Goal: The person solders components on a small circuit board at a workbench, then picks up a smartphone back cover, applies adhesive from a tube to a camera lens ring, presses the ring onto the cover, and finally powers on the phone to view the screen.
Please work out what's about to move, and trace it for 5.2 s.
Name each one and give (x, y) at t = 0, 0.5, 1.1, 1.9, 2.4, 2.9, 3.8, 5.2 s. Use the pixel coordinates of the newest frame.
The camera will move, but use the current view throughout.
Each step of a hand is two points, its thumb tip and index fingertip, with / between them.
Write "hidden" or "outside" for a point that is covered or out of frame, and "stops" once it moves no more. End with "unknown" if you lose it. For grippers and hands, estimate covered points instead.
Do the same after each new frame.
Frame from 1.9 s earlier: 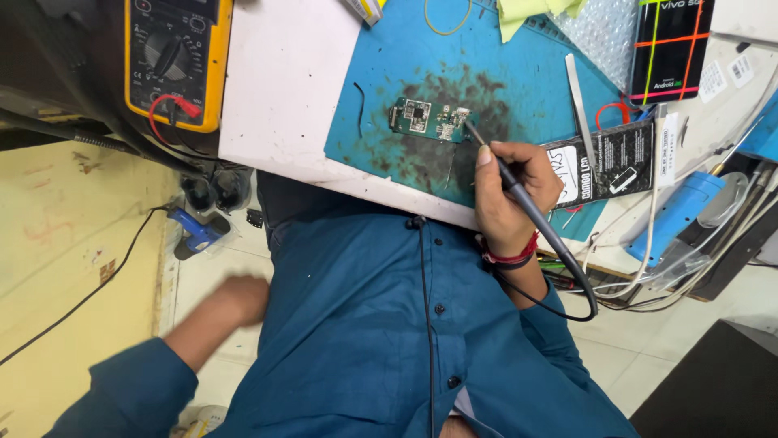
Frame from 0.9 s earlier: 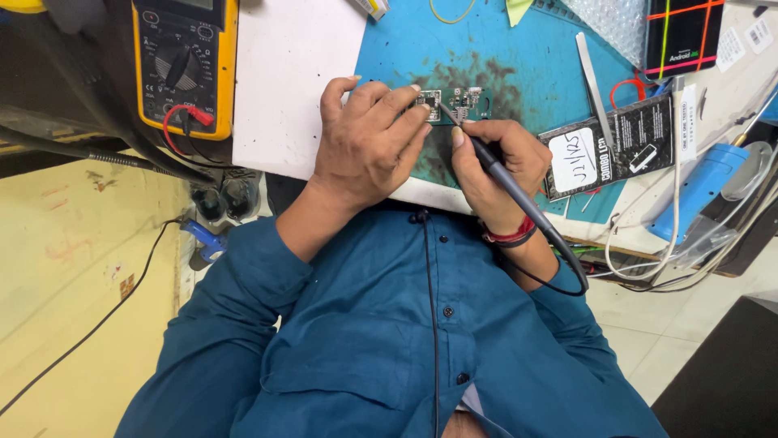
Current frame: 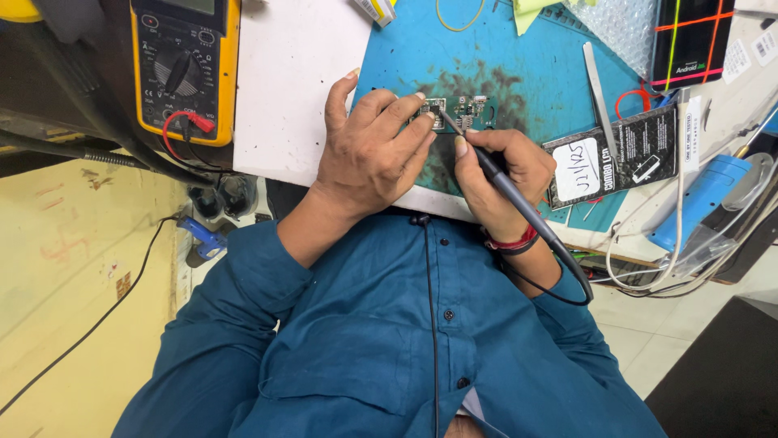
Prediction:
dark soldering iron: (504, 185) (510, 200) (479, 204) (507, 173) (507, 166) (490, 183) (517, 240) (522, 215)
small green circuit board: (452, 113) (462, 133) (441, 131) (440, 110) (439, 97) (431, 111) (463, 170) (464, 148)
left hand: (429, 137)/(428, 114) (438, 156)/(436, 134) (407, 137)/(418, 118) unknown
right hand: (462, 139)/(473, 134) (471, 156)/(481, 150) (453, 159)/(476, 131) (472, 124)/(478, 121) (470, 114)/(476, 110) (459, 134)/(465, 126) (490, 198)/(500, 189) (490, 165)/(500, 157)

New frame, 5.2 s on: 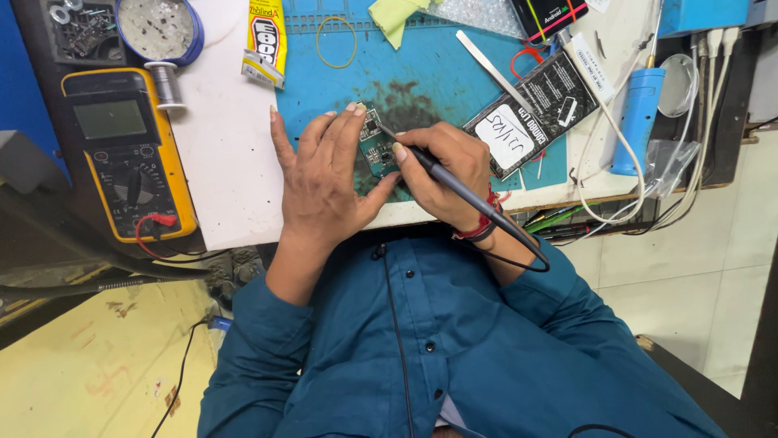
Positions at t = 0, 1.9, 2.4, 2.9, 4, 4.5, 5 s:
small green circuit board: (374, 141) (287, 154) (328, 126) (312, 91) stops
light blue phone back cover: hidden hidden hidden (413, 115) (438, 226) (416, 185) (409, 180)
left hand: (395, 171)/(358, 109) (296, 289)/(278, 289) (357, 169)/(314, 128) (400, 178)/(352, 88) (453, 235)/(474, 211) (454, 187)/(451, 201) (451, 181)/(443, 194)

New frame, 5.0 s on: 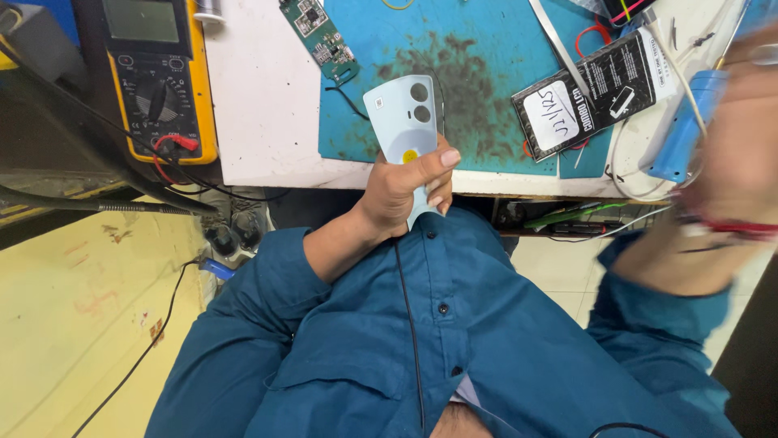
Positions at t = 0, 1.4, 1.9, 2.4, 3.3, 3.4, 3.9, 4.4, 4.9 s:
light blue phone back cover: (408, 146) (402, 146) (400, 156) (386, 120) (430, 91) stops
yellow adhesive tube: hidden hidden hidden hidden (500, 153) (499, 152) (614, 93) (633, 118) (566, 127)
black dual camera lens ring: hidden hidden hidden (490, 17) (490, 17) (490, 17) (490, 17) (480, 60) (468, 105)
left hand: (452, 153)/(441, 166) (338, 126)/(434, 96) (367, 133)/(396, 106) (396, 148)/(344, 88) (445, 166)/(449, 139) (439, 162)/(443, 139) (365, 89)/(349, 57) (503, 23)/(499, 9) (460, 117)/(470, 77)
right hand: outside/(753, 4) (479, 59)/(488, 30) (414, 38)/(407, 27) outside (504, 144)/(511, 111) (500, 147)/(502, 119) (625, 106)/(616, 82) (649, 132)/(636, 110) (564, 132)/(575, 110)

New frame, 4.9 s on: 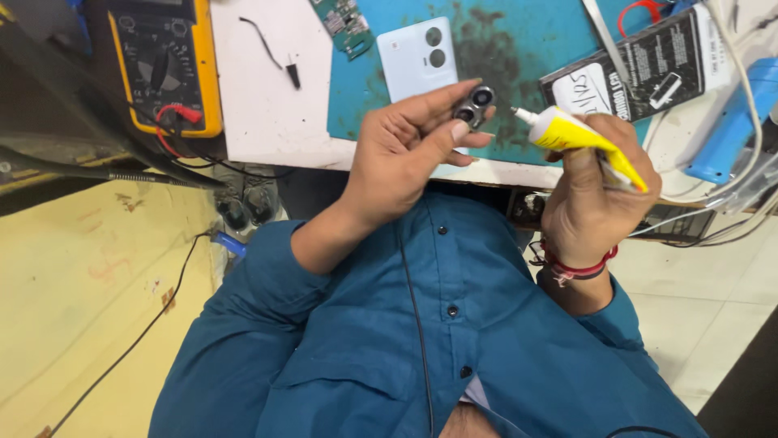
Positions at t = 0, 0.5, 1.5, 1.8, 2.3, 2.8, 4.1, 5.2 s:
yellow adhesive tube: (581, 139) (535, 168) (521, 184) (513, 195) (511, 200) (520, 195) (518, 186) (484, 206)
black dual camera lens ring: (474, 107) (467, 111) (469, 125) (468, 137) (468, 142) (471, 144) (456, 138) (454, 132)
left hand: (460, 125)/(473, 80) (450, 137)/(459, 91) (456, 148)/(464, 106) (455, 164)/(464, 123) (454, 171)/(464, 132) (457, 170)/(467, 132) (440, 164)/(449, 124) (430, 157)/(444, 119)
right hand: (576, 149)/(591, 124) (524, 160)/(544, 147) (526, 204)/(535, 167) (518, 215)/(526, 179) (514, 219)/(523, 185) (523, 213)/(534, 179) (520, 181)/(526, 170) (489, 226)/(494, 193)

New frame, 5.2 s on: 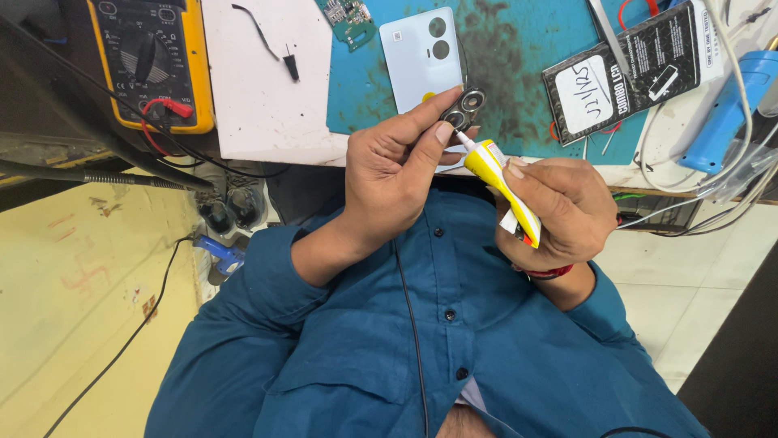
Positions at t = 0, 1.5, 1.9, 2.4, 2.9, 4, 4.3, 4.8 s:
yellow adhesive tube: (501, 184) (503, 177) (511, 175) (510, 177) (513, 178) (542, 174) (536, 178) (532, 185)
black dual camera lens ring: (463, 109) (458, 136) (456, 138) (451, 136) (455, 130) (458, 142) stops
left hand: (445, 132)/(459, 91) (442, 152)/(444, 94) (442, 151)/(445, 94) (435, 146)/(437, 90) (437, 149)/(437, 100) (445, 170)/(454, 112) (447, 173)/(455, 123) (448, 172)/(457, 130)
right hand: (504, 205)/(514, 167) (494, 171)/(506, 160) (504, 167)/(513, 159) (500, 168)/(512, 160) (503, 171)/(518, 161) (528, 171)/(545, 155) (522, 176)/(539, 160) (516, 180)/(533, 163)

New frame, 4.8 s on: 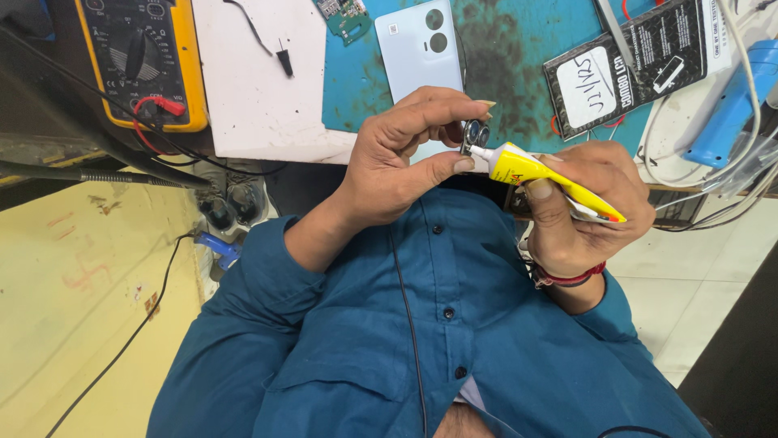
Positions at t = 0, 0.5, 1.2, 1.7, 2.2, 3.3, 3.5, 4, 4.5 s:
light blue phone back cover: (419, 67) (419, 67) (419, 67) (419, 67) (419, 67) (419, 67) (419, 67) (419, 67) (444, 116)
yellow adhesive tube: (550, 180) (545, 186) (548, 192) (548, 192) (552, 195) (596, 34) stops
black dual camera lens ring: (473, 135) (472, 137) (469, 144) (465, 147) (467, 153) (451, 158) (462, 174) (516, 132) (563, 117)
left hand: (461, 166)/(473, 122) (461, 167)/(470, 121) (457, 173)/(465, 126) (452, 175)/(460, 129) (453, 179)/(459, 134) (436, 191)/(440, 150) (449, 204)/(457, 166) (392, 129)/(392, 107) (483, 164)/(398, 69)
right hand: (533, 174)/(551, 157) (530, 184)/(547, 167) (530, 191)/(550, 172) (532, 190)/(548, 173) (539, 194)/(553, 178) (501, 140)/(470, 153) (502, 158)/(479, 173) (553, 136)/(532, 146) (596, 131)/(575, 138)

